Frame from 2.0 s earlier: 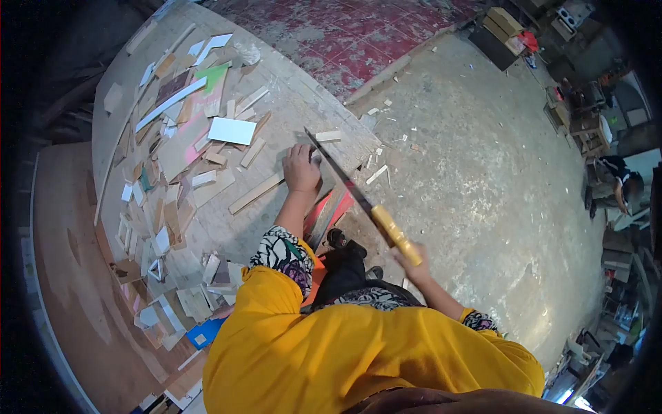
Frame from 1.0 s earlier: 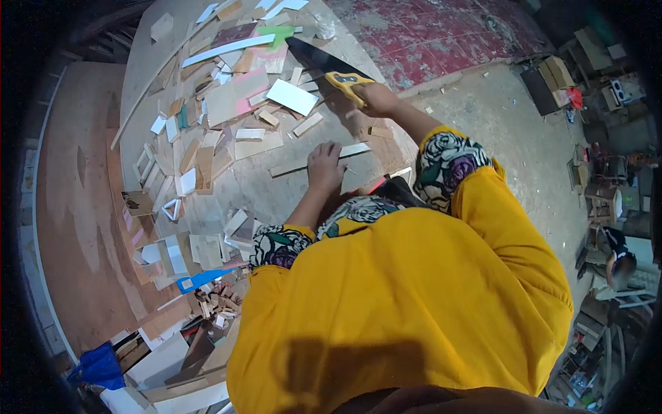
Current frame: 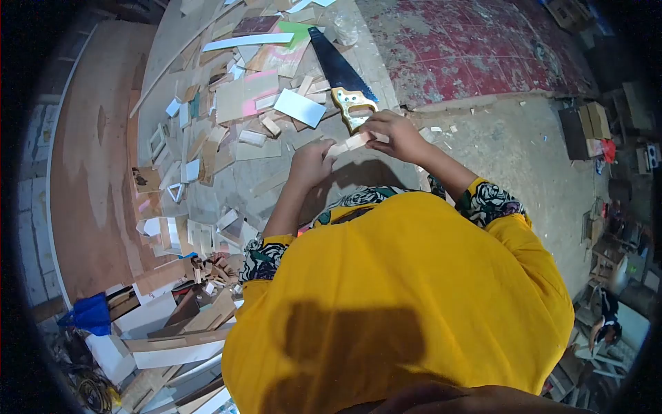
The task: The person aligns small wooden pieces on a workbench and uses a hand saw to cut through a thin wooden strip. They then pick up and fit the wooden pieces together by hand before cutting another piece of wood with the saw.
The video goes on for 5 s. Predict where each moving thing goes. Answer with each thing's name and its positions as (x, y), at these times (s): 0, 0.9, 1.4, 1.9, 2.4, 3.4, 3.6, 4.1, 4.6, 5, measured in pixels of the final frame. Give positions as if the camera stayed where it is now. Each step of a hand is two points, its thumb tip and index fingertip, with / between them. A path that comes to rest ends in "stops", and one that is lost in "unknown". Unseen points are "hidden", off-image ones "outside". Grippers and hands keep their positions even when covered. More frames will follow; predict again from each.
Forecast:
hand saw with yellow handle: (342, 78) (342, 78) (342, 78) (342, 78) (342, 78) (342, 78) (342, 78) (342, 78) (344, 83) (392, 167)
long thin wooden strip: (302, 168) (313, 164) (316, 170) (299, 170) (308, 170) (325, 178) stops
small wooden block: (358, 140) (363, 154) (367, 160) (365, 152) (368, 150) (358, 172) (362, 170) (354, 142) (295, 110) (295, 110)
left hand: (334, 158)/(333, 143) (346, 164)/(344, 151) (347, 169)/(344, 155) (341, 165)/(341, 152) (345, 159)/(346, 150) (353, 174)/(352, 168) (353, 175)/(351, 170) stops
right hand: (370, 145)/(365, 132) (373, 169)/(369, 145) (374, 180)/(371, 155) (379, 165)/(378, 145) (379, 156)/(376, 145) (370, 177)/(370, 174) (369, 174)/(370, 173) (355, 154)/(354, 143) (361, 127)/(360, 119) (404, 228)/(409, 219)

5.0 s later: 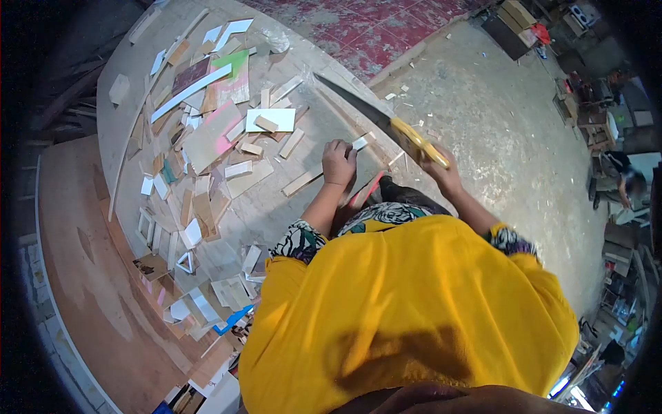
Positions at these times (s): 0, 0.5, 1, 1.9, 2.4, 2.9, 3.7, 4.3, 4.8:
hand saw with yellow handle: (383, 119) (390, 169) (391, 168) (385, 160) (399, 190) (392, 178) (382, 159) (396, 189) (400, 194)
long thin wooden strip: (327, 166) (347, 163) (350, 162) (345, 159) (349, 161) (349, 161) stops
left hand: (354, 152)/(350, 149) (367, 153)/(364, 144) (367, 152)/(366, 144) (363, 148)/(364, 143) (369, 153)/(366, 147) (367, 154)/(365, 149) (364, 149)/(363, 143) stops
right hand: (423, 165)/(423, 157) (413, 214)/(421, 216) (409, 213)/(417, 217) (402, 201)/(406, 203) (414, 238)/(419, 241) (408, 229)/(410, 226) (399, 203)/(405, 207) (410, 236)/(415, 236) (413, 243)/(416, 246)

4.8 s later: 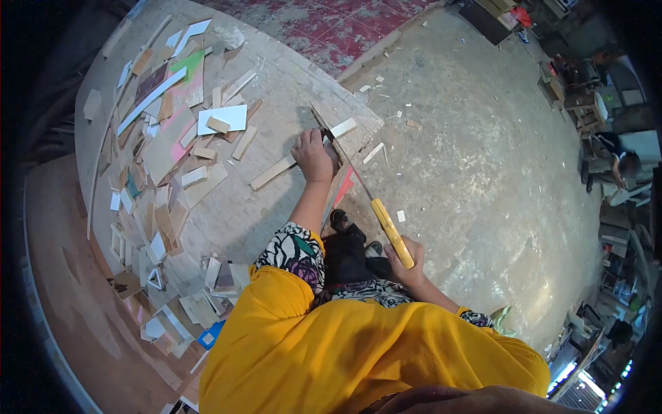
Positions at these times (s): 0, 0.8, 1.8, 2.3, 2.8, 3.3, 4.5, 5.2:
hand saw with yellow handle: (365, 188) (360, 186) (359, 179) (362, 183) (359, 182) (344, 157) (346, 151) (373, 196)
right hand: (386, 247)/(390, 250) (387, 241)/(393, 244) (381, 234)/(387, 236) (390, 240)/(397, 241) (386, 240)/(392, 241) (366, 205)/(372, 205) (370, 207)/(376, 207) (396, 249)/(401, 252)

